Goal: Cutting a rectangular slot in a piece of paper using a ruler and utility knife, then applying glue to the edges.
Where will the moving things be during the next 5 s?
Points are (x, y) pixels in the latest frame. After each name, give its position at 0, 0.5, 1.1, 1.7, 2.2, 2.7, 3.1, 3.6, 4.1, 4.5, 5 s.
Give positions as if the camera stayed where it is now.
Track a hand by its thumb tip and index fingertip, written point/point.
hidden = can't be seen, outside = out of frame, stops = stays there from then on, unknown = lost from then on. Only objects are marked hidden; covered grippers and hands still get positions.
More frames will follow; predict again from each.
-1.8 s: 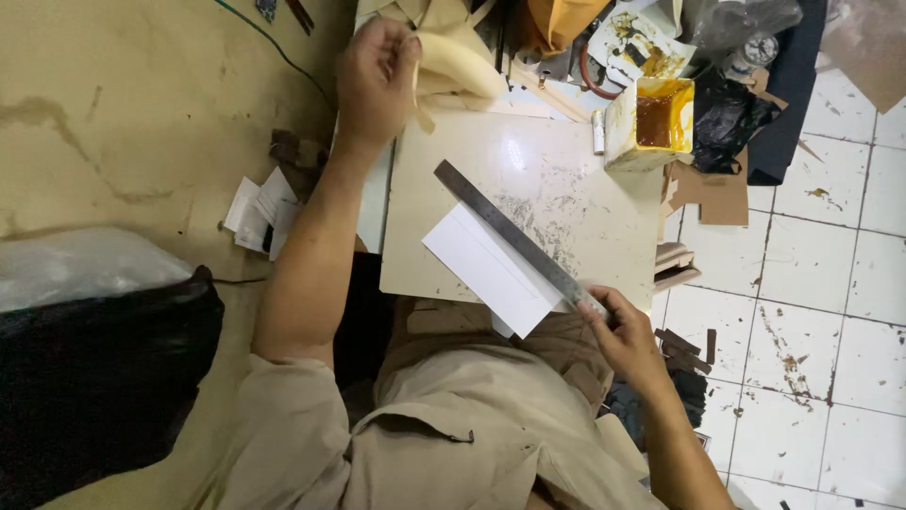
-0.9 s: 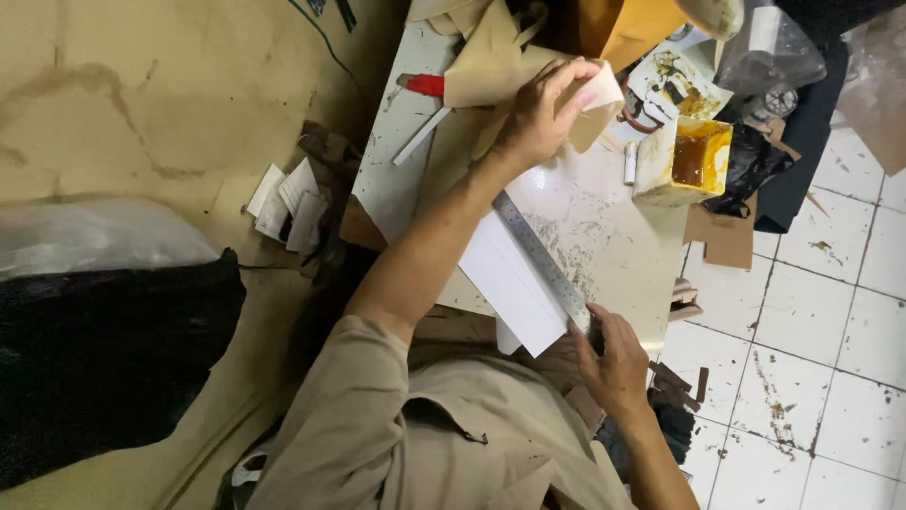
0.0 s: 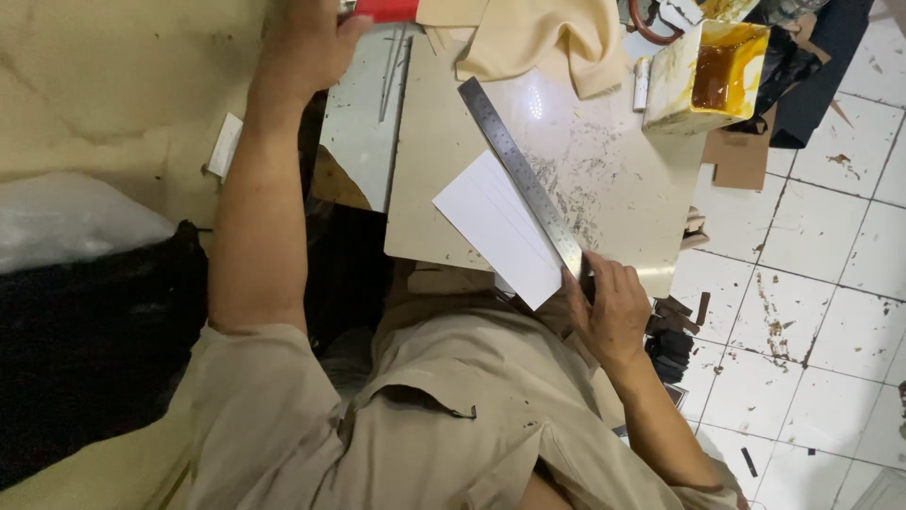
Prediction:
steel ruler: (524, 181) (523, 186) (523, 186) (523, 186) (523, 186) (520, 187) (520, 191) (519, 198) (510, 197) stops
red utility knife: (382, 9) (517, 196) (587, 271) (565, 283) (568, 270) (610, 263) (591, 285) (554, 299) (538, 306) (538, 307) (531, 311)
white paper sheet: (498, 229) (498, 229) (498, 229) (498, 229) (498, 229) (498, 221) (499, 209) (514, 201) (509, 195) stops
left hand: (369, 18)/outside (508, 203)/(500, 195) (476, 225)/(431, 173) (561, 244)/(567, 250) (588, 299)/(590, 270) (531, 266)/(509, 216) (510, 236)/(477, 166) (506, 216)/(482, 159) (507, 217)/(487, 151) stops
right hand: (567, 272)/(585, 252) (531, 261)/(579, 218) (572, 310)/(573, 252) (565, 298)/(545, 264) (584, 266)/(543, 284) (623, 277)/(580, 279) (569, 309)/(605, 296) (541, 325)/(561, 302) (552, 328)/(549, 282) (548, 328)/(545, 283) (540, 335)/(549, 287)

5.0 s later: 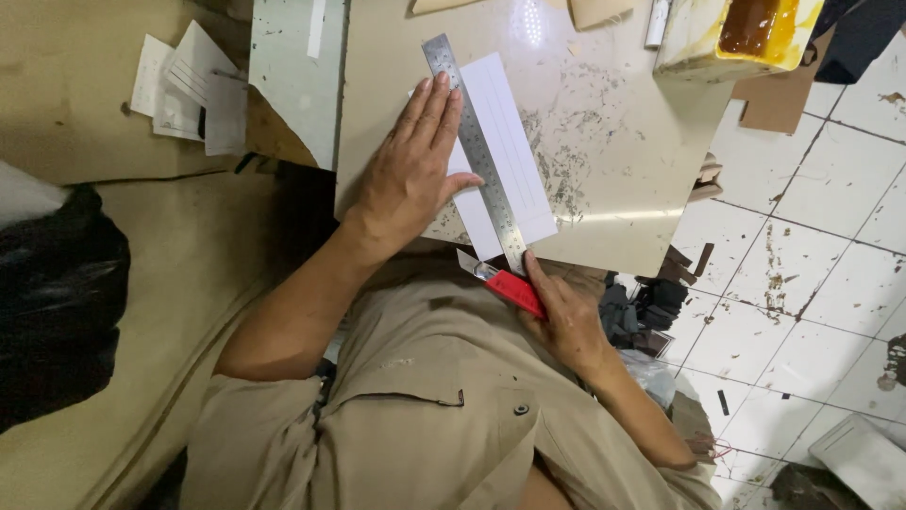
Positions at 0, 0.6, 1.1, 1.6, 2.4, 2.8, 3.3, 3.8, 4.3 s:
red utility knife: (510, 288) (508, 286) (507, 284) (507, 283) (518, 159) (491, 119) (485, 119) (524, 233) (539, 267)
left hand: (484, 184)/(457, 94) (482, 184)/(456, 94) (491, 187)/(457, 92) (501, 200)/(458, 92) (499, 212)/(464, 106) (480, 208)/(463, 106) (494, 208)/(463, 104) (505, 208)/(462, 99) (506, 208)/(460, 97)
right hand: (521, 308)/(533, 259) (519, 305)/(530, 259) (526, 303)/(531, 257) (527, 301)/(531, 257) (514, 204)/(530, 151) (493, 169)/(497, 106) (488, 179)/(485, 113) (538, 284)/(533, 236) (552, 325)/(553, 275)

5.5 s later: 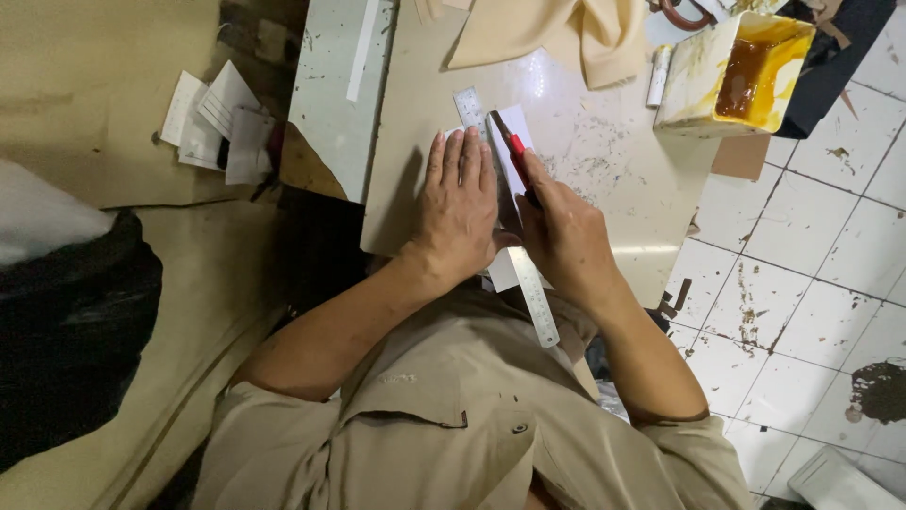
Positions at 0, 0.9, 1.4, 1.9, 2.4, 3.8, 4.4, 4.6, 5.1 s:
steel ruler: (507, 220) (505, 210) (510, 210) (517, 199) stops
red utility knife: (518, 156) (560, 303) (553, 311) (549, 307) (550, 306) (550, 306) (548, 305) (547, 305) (557, 304)
left hand: (495, 237)/(488, 149) (522, 241)/(487, 142) (522, 246)/(489, 148) (527, 243)/(502, 146) stops
right hand: (521, 197)/(523, 144) (566, 354)/(572, 307) (531, 321)/(553, 293) (549, 317)/(555, 290) (548, 318)/(555, 287) (545, 317)/(561, 288) (545, 318)/(560, 289) (545, 320)/(558, 289) (546, 316)/(565, 286)

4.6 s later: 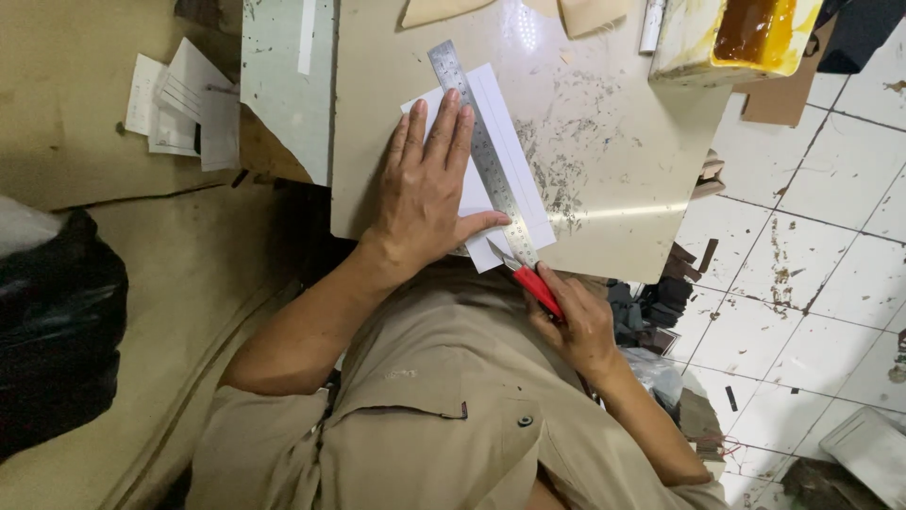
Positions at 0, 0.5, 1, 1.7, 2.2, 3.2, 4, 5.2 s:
steel ruler: (490, 169) (490, 164) (495, 184) (493, 185) (492, 184) (491, 178) (491, 177) (603, 185)
red utility knife: (532, 283) (540, 282) (538, 177) (495, 133) (494, 132) (544, 258) (594, 285) (623, 310)
white paper sheet: (477, 167) (477, 165) (480, 168) (479, 169) (480, 170) (478, 165) (479, 164) (455, 153)
left hand: (512, 222)/(468, 111) (512, 221)/(469, 108) (510, 220)/(470, 108) (485, 218)/(468, 112) (485, 219)/(469, 114) (509, 220)/(469, 107) (511, 221)/(469, 106) (386, 122)/(353, 86)
right hand: (533, 298)/(543, 266) (531, 295)/(548, 263) (536, 224)/(555, 178) (496, 183)/(495, 127) (500, 187)/(497, 131) (559, 317)/(553, 262) (551, 306)/(585, 280) (588, 304)/(627, 284)

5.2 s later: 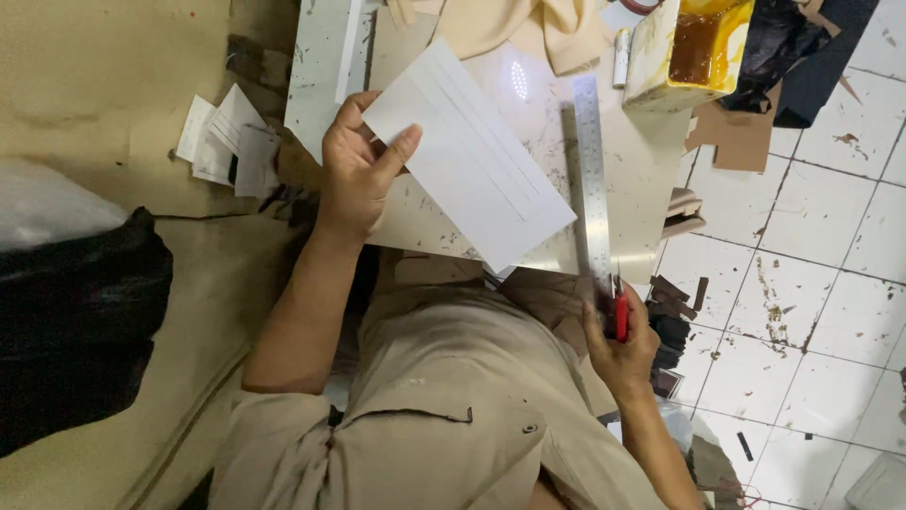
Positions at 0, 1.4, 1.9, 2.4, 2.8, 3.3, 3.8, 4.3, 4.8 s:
steel ruler: (593, 198) (513, 192) (513, 189) (516, 198) (515, 202) (513, 201) (514, 200) (557, 198) (577, 206)
red utility knife: (620, 309) (533, 297) (532, 295) (567, 268) (546, 186) (538, 174) (544, 220) (587, 299) (621, 256)
white paper sheet: (470, 156) (466, 186) (468, 186) (468, 187) (465, 189) (464, 187) (465, 187) (477, 205) (468, 214)
rectangular white paper strip: hidden hidden hidden hidden hidden hidden hidden (489, 167) (452, 126)
left hand: (416, 130)/(391, 103) (525, 204)/(513, 144) (525, 207)/(512, 145) (525, 207)/(513, 146) (524, 208)/(510, 146) (524, 207)/(509, 145) (521, 207)/(509, 146) (487, 193)/(474, 162) (453, 143)/(443, 139)
right hand: (588, 307)/(622, 284) (520, 300)/(533, 268) (516, 299)/(530, 266) (551, 284)/(571, 250) (539, 227)/(555, 177) (528, 210)/(537, 160) (545, 262)/(551, 215) (556, 300)/(581, 297) (578, 263)/(612, 264)

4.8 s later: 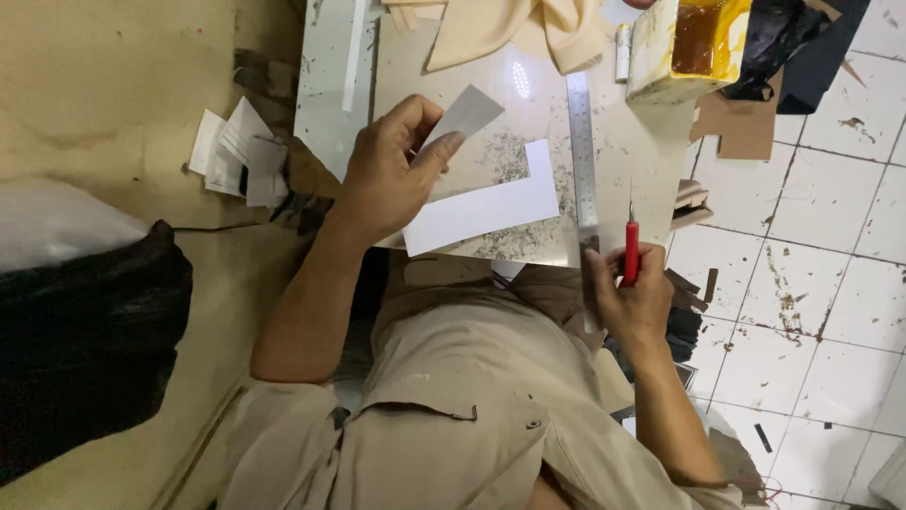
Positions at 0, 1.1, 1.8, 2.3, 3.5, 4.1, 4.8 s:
steel ruler: (585, 198) (585, 202) (585, 202) (585, 202) (481, 186) stops
red utility knife: (631, 246) (513, 254) (458, 292) (630, 281) (527, 305) (523, 300) (519, 300)
white paper sheet: (478, 208) (92, 214) (198, 232) hidden hidden hidden hidden
rectangular white paper strip: (459, 122) (483, 256) (255, 298) (474, 157) (489, 158) stops
left hand: (461, 139)/(451, 136) (70, 198)/(69, 222) (158, 212)/(153, 219) (471, 141)/(442, 100) (481, 173)/(458, 124) (477, 176)/(455, 121) (480, 182)/(456, 123)
right hand: (588, 255)/(622, 255) (462, 266)/(490, 250) (413, 326)/(432, 267) (581, 298)/(633, 297) (522, 309)/(526, 266) (513, 308)/(526, 263) (511, 306)/(525, 262)

